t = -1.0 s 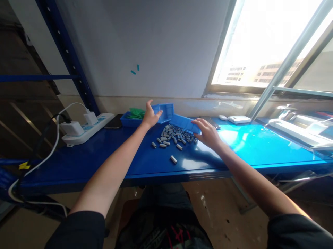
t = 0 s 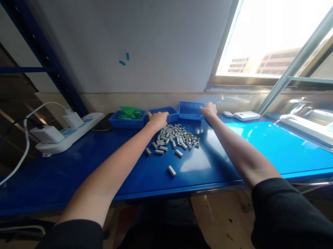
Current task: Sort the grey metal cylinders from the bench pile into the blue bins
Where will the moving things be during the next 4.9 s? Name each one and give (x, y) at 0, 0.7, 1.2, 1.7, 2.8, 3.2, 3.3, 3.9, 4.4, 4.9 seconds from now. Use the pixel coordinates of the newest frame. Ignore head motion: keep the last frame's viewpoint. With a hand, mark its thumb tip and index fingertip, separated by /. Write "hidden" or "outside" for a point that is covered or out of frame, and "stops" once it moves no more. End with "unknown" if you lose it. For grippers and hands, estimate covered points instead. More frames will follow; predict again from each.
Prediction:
blue plastic bin: (191, 111) (193, 118) stops
bunch of green plastic bags: (130, 113) (130, 113) (131, 115) hidden (156, 137) (152, 137) stops
left hand: (164, 123)/(168, 118) (166, 123)/(165, 123) (141, 117)/(131, 112) unknown
right hand: (200, 109)/(205, 107) (181, 123)/(181, 120) stops

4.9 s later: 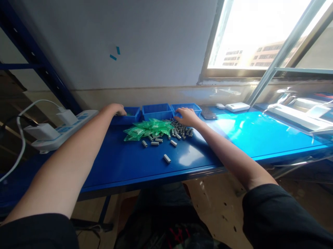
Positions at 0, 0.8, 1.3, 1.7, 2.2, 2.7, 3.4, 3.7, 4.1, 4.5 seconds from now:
small green plastic bag: hidden hidden hidden hidden (152, 128) (151, 123) (146, 114) (145, 122) (147, 115) (103, 82)
left hand: (130, 116)/(123, 113) (150, 128)/(152, 122) (152, 131)/(150, 121) (151, 131)/(149, 121) (154, 129)/(155, 127) (147, 120)/(149, 121) (140, 112)/(143, 117) (145, 123)/(142, 119) (147, 128)/(148, 124) (108, 97)/(106, 87)
right hand: (175, 117)/(175, 113) (152, 125)/(152, 122) (156, 127)/(156, 122) (159, 128)/(156, 123) (160, 128)/(156, 127) (156, 116)/(158, 120) (151, 117)/(148, 113) (148, 114)/(150, 123) (152, 120)/(152, 124) (154, 115)/(152, 115)

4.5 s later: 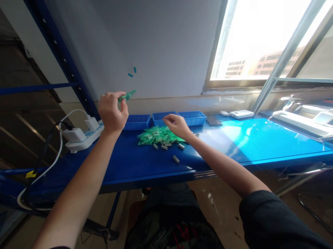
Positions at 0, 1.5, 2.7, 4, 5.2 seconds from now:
left hand: (130, 107)/(129, 99) (152, 122)/(151, 123) (159, 134)/(158, 134) (150, 125)/(152, 120) (141, 112)/(140, 109)
right hand: (165, 121)/(163, 122) (158, 126)/(158, 127) (167, 133)/(166, 127) (176, 130)/(173, 130) (161, 127)/(159, 124)

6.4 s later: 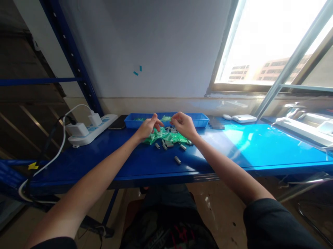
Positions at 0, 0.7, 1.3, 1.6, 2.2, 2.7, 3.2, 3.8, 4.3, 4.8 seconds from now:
small green plastic bag: (166, 120) (145, 100) hidden hidden hidden hidden hidden hidden hidden hidden
small green plastic bag: hidden hidden (160, 130) (161, 122) (160, 124) (143, 114) hidden hidden hidden hidden
small green plastic bag: hidden hidden hidden hidden hidden hidden hidden (160, 132) (161, 124) (141, 118)
left hand: (158, 114)/(161, 128) (141, 104)/(140, 101) (162, 133)/(160, 127) (158, 120)/(160, 114) (159, 118)/(160, 122) (143, 110)/(141, 110) (155, 121)/(154, 116) (158, 127)/(160, 124) (157, 121)/(157, 119) (142, 118)/(139, 115)
right hand: (173, 120)/(173, 121) (169, 124)/(168, 123) (167, 132)/(166, 130) (166, 121)/(167, 131) (167, 124)/(161, 123) (165, 127)/(164, 124) (168, 126)/(164, 126) (163, 135)/(163, 129) (164, 129)/(164, 121) (166, 133)/(166, 128)

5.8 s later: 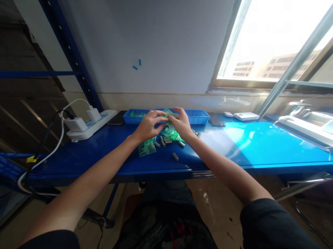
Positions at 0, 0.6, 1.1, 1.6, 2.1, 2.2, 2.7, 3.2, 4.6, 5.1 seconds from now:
small green plastic bag: (169, 115) (142, 98) hidden hidden hidden hidden hidden hidden hidden hidden
small green plastic bag: hidden hidden (149, 130) (164, 115) (154, 110) (145, 107) hidden hidden hidden hidden
small green plastic bag: hidden hidden hidden hidden hidden hidden (146, 135) (159, 119) hidden hidden
small green plastic bag: hidden hidden hidden hidden hidden hidden hidden (147, 136) (158, 79) hidden
left hand: (164, 123)/(167, 119) (144, 104)/(143, 99) (151, 127)/(148, 126) (166, 126)/(165, 125) (147, 111)/(147, 111) (140, 107)/(138, 106) (147, 136)/(145, 134) (155, 120)/(154, 120) (148, 145)/(153, 137) (147, 151)/(145, 144)
right hand: (169, 114)/(170, 110) (167, 117)/(167, 112) (161, 128)/(160, 124) (166, 118)/(164, 123) (164, 121)/(160, 110) (162, 122)/(161, 111) (159, 128)/(159, 122) (161, 115)/(159, 123) (160, 93)/(157, 87) (151, 125)/(151, 124)

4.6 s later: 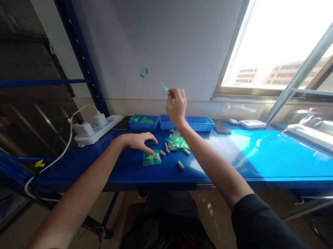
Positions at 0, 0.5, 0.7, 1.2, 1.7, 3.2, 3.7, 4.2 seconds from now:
small green plastic bag: (152, 158) (153, 157) (151, 134) (178, 71) hidden hidden hidden hidden
small green plastic bag: hidden hidden hidden hidden hidden (177, 141) (148, 119) hidden
small green plastic bag: hidden hidden hidden hidden hidden hidden (174, 140) (161, 92)
left hand: (153, 153)/(158, 144) (152, 158)/(150, 152) (156, 141)/(150, 136) (179, 155)/(180, 137) (175, 151)/(179, 147) (180, 145)/(179, 141) (148, 120)/(146, 118) (151, 122)/(148, 118)
right hand: (166, 101)/(163, 95) (156, 132)/(157, 131) (152, 132)/(153, 127) (172, 92)/(169, 84) (181, 143)/(176, 135) (159, 130)/(158, 124) (175, 143)/(172, 142) (172, 95)/(169, 88)

